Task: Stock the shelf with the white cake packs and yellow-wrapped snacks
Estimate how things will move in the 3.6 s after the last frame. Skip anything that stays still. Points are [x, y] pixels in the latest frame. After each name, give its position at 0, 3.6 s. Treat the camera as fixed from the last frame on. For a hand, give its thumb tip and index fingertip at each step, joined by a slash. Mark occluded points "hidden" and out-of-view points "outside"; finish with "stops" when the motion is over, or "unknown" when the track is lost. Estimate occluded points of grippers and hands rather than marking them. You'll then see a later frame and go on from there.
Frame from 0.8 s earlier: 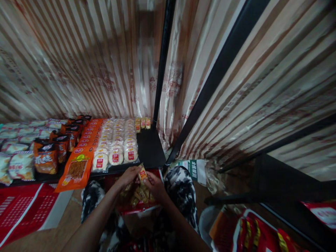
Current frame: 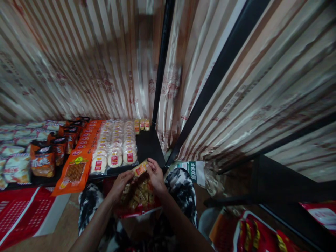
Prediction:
left hand: [136, 173]/[137, 176] [150, 129]/[151, 126]
right hand: [147, 165]/[148, 159] [146, 135]/[143, 130]

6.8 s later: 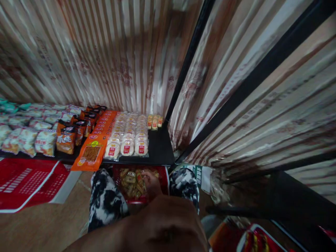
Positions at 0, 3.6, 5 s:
small yellow-wrapped snack: hidden [146, 176] [156, 155]

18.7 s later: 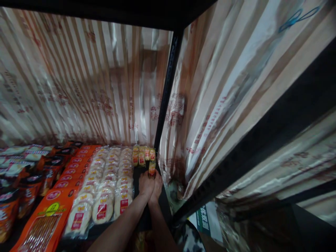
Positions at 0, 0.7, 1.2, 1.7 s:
small yellow-wrapped snack: [152, 169] [151, 161] [147, 160] [147, 159]
left hand: [152, 177]/[154, 174] [150, 168]/[152, 164] [147, 168]/[145, 162] [156, 171]/[157, 161]
right hand: [152, 179]/[153, 170] [150, 169]/[151, 164] [149, 171]/[148, 162] [148, 172]/[148, 163]

